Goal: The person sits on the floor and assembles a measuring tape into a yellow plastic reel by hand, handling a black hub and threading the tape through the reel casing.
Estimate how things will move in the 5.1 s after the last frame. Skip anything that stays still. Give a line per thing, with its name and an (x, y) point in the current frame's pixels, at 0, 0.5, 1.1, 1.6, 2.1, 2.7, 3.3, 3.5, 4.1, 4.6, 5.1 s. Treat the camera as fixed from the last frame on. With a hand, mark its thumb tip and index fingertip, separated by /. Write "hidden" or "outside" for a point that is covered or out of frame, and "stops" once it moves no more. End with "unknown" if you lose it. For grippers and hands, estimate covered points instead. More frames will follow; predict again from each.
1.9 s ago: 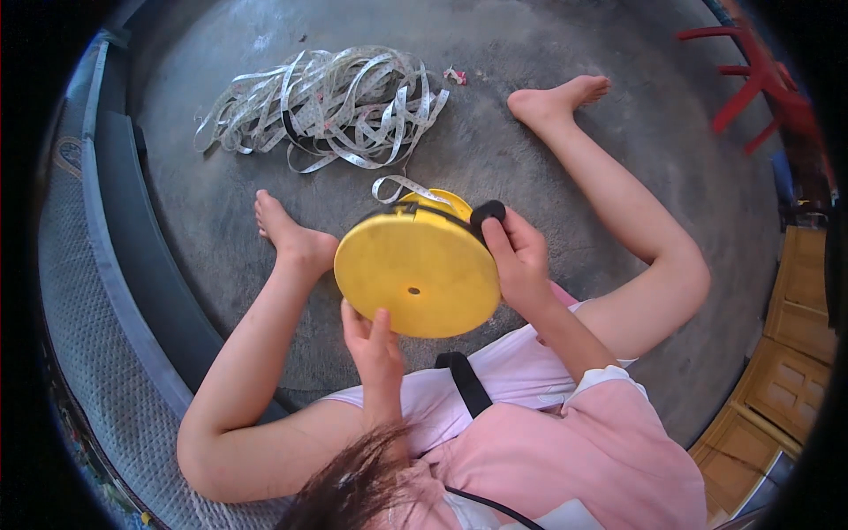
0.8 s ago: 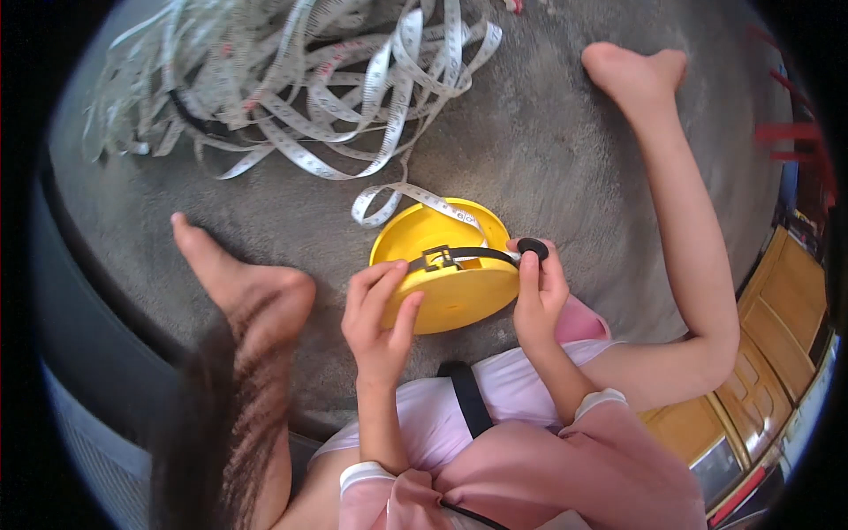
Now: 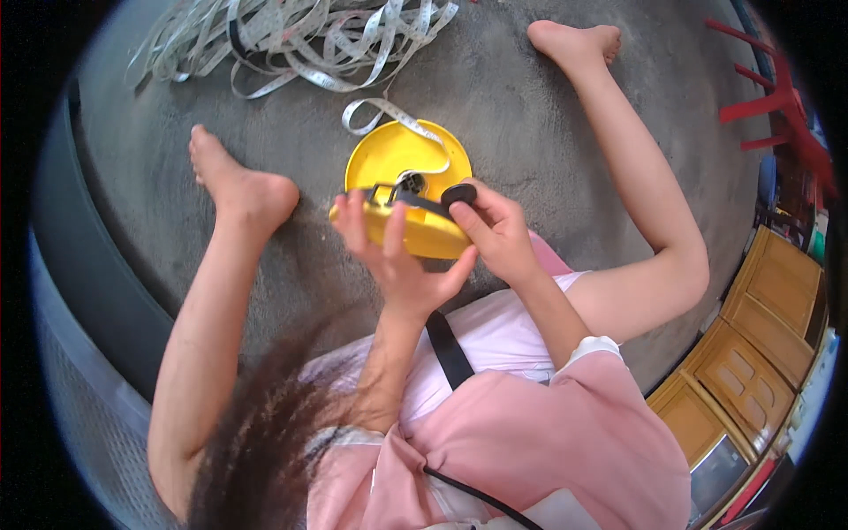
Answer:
yellow reel cover with centre hole: (408, 228) (407, 231) (395, 246) (392, 261) (377, 265) (327, 247) (326, 242) (327, 243) (339, 237) (307, 228) (307, 226)
black plastic rim ring: (408, 200) (410, 208) (395, 228) (419, 206) (421, 245) (420, 237) (503, 192) (467, 188) (484, 237) (545, 224) (524, 218)
small round black cap: (458, 196) (469, 222) (482, 142) stops
left hand: (474, 242)/(401, 197) (467, 255)/(423, 235) (459, 272)/(418, 247) (444, 294)/(407, 291) (429, 304)/(363, 278) (320, 328)/(266, 311) (267, 242)/(251, 218) (274, 248)/(254, 237) (449, 267)/(417, 215) (375, 228)/(344, 206) (421, 213)/(413, 206)
right hand: (451, 215)/(442, 205) (457, 232)/(453, 223) (498, 146)/(511, 145) (439, 170)/(436, 188) (455, 211)/(445, 225) (489, 256)/(468, 260) (496, 252)/(505, 248) (440, 270)/(450, 264) (528, 243)/(516, 247) (589, 215)/(580, 220) (560, 207)/(549, 217)

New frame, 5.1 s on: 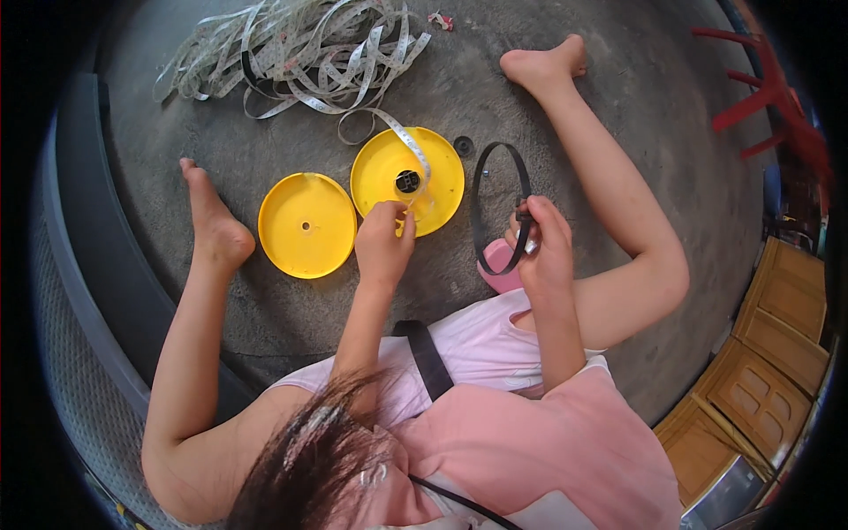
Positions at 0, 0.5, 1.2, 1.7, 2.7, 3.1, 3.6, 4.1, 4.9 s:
black plastic rim ring: (501, 209) (503, 210) (498, 219) (479, 221) (467, 221) (472, 214) (433, 203) (507, 88) (493, 73)
left hand: (411, 216)/(403, 209) (401, 196)/(392, 174) (425, 190)/(406, 175) (414, 196)/(392, 168) (388, 124)/(401, 104) (419, 196)/(436, 179) (398, 172)/(404, 154) (403, 210)/(408, 174) (420, 185)/(413, 168)
right hand: (534, 197)/(525, 208) (540, 194)/(530, 201) (513, 198)/(504, 200) (489, 220)/(487, 187) (495, 204)/(487, 183) (499, 181)/(498, 166) (470, 160)/(475, 156) (548, 120)/(552, 123) (467, 170)/(461, 164)

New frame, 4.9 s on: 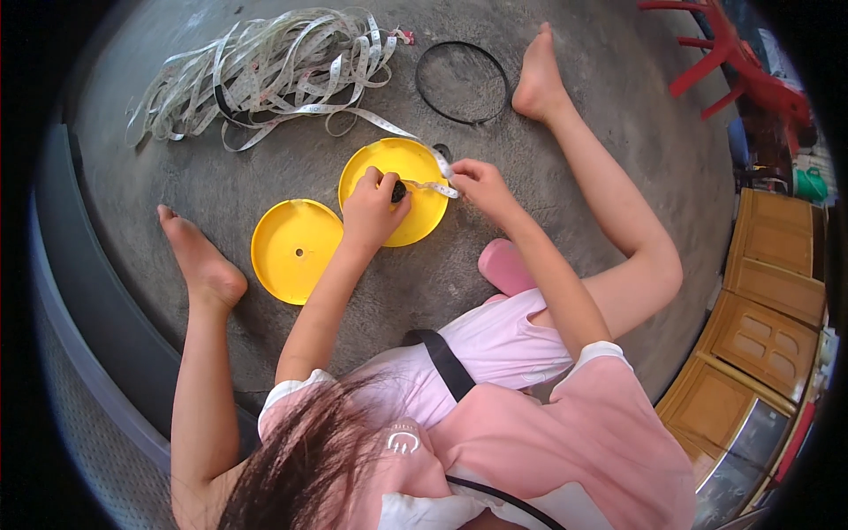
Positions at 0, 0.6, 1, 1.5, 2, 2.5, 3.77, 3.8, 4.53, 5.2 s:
black reel hub: (396, 191) (367, 177) (369, 176) (369, 178) (368, 176) (368, 177) (369, 170) stops
left hand: (406, 196)/(397, 181) (380, 169)/(366, 165) (377, 185)/(358, 163) (374, 193)/(371, 165) (379, 192)/(361, 166) (375, 189)/(360, 175) (360, 168)/(356, 164) (358, 168)/(356, 160) (370, 188)/(373, 161) (370, 180)/(364, 158)
right hand: (449, 175)/(442, 171) (452, 160)/(458, 150) (450, 141)/(452, 131) (391, 172)/(390, 160) (382, 169)/(392, 164) (381, 168)/(387, 159) (375, 188)/(385, 188) (375, 187)/(385, 187) (389, 194)/(391, 186) (390, 186)/(389, 179)

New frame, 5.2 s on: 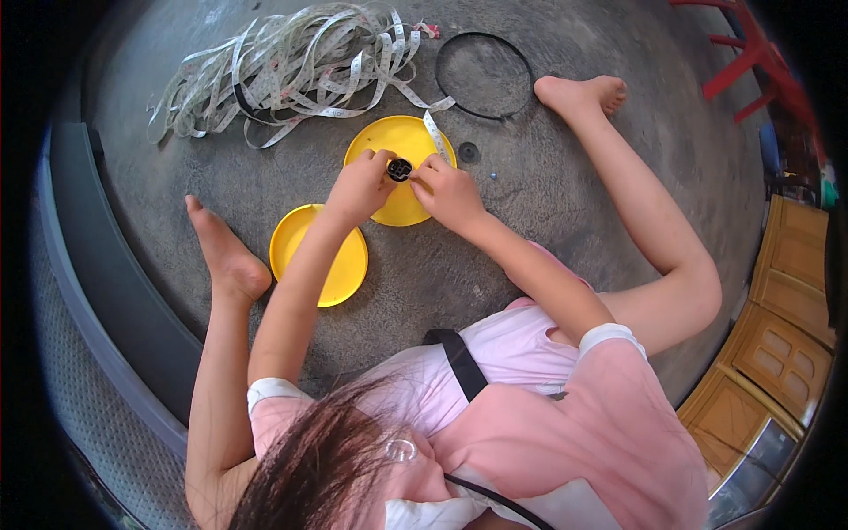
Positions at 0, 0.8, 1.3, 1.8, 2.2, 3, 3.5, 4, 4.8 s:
left hand: (394, 179)/(387, 157) (405, 182)/(396, 157) (389, 181)/(404, 153) (401, 185)/(406, 161) (405, 187)/(411, 169) (388, 184)/(407, 178) (399, 186)/(410, 176) (412, 182)/(413, 165) (402, 195)/(407, 180)
right hand: (414, 186)/(413, 178) (411, 190)/(409, 177) (415, 185)/(411, 176) (416, 184)/(423, 182) (417, 194)/(422, 191) (436, 193)/(442, 176) (452, 175)/(457, 172) (450, 155)/(460, 155) (459, 139)/(468, 116)

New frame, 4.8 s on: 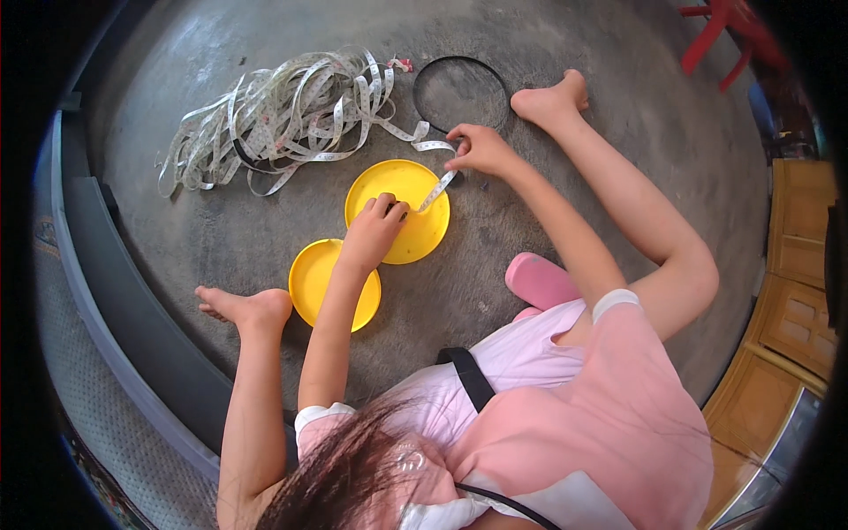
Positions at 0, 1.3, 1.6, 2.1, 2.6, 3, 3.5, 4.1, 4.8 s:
black plastic rim ring: (461, 95) (391, 211) (395, 212) (399, 211) (398, 211) (410, 209) stops
left hand: (402, 223)/(405, 209) (386, 248)/(380, 223) (342, 247)/(337, 238) (356, 238)/(344, 226) (358, 239)/(343, 222) (389, 247)/(363, 213) (392, 250)/(365, 208) (370, 175)/(365, 175) (381, 163)/(374, 164)
right hand: (449, 163)/(454, 139) (452, 191)/(447, 184) (455, 192)/(447, 184) (454, 193)/(443, 187) (451, 196)/(441, 178) (460, 188)/(454, 173) (461, 184)/(453, 170) (451, 173)/(451, 167) (440, 160)/(452, 165)

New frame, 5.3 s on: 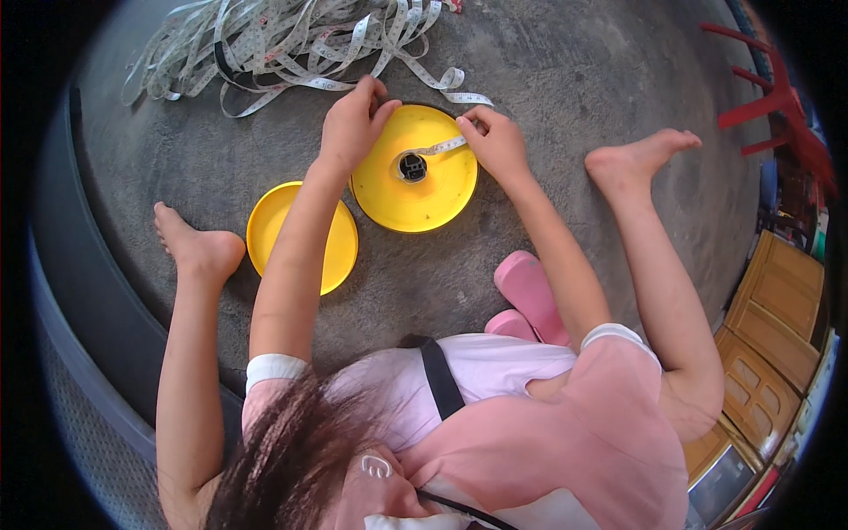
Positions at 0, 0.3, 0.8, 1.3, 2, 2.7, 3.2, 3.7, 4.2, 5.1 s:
yellow reel base casing: (413, 168) (412, 170) (410, 173) (411, 180) (430, 167) (440, 178) stops
black plastic rim ring: (413, 167) (414, 170) (410, 173) (411, 179) (430, 165) (440, 177) (439, 178) (443, 173) (448, 177) (441, 176)
black reel hub: (412, 167) (412, 167) (411, 172) (408, 184) (431, 187) (438, 199) (434, 197) (444, 187) (447, 178) (441, 174)
left hand: (392, 104)/(380, 104) (389, 111)/(380, 108) (384, 115)/(380, 113) (377, 122)/(370, 122) (375, 158)/(368, 141) (405, 163)/(393, 138) (381, 168)/(370, 171) (392, 155)/(382, 155) (392, 161)/(385, 148) (420, 242)/(427, 235)
right hand: (460, 120)/(463, 123) (458, 125)/(462, 127) (460, 130)/(464, 132) (450, 134)/(452, 130) (478, 122)/(478, 112) (471, 136)/(467, 122) (468, 139)/(464, 127) (475, 121)/(478, 114) (473, 118)/(474, 115) (488, 231)/(491, 222)

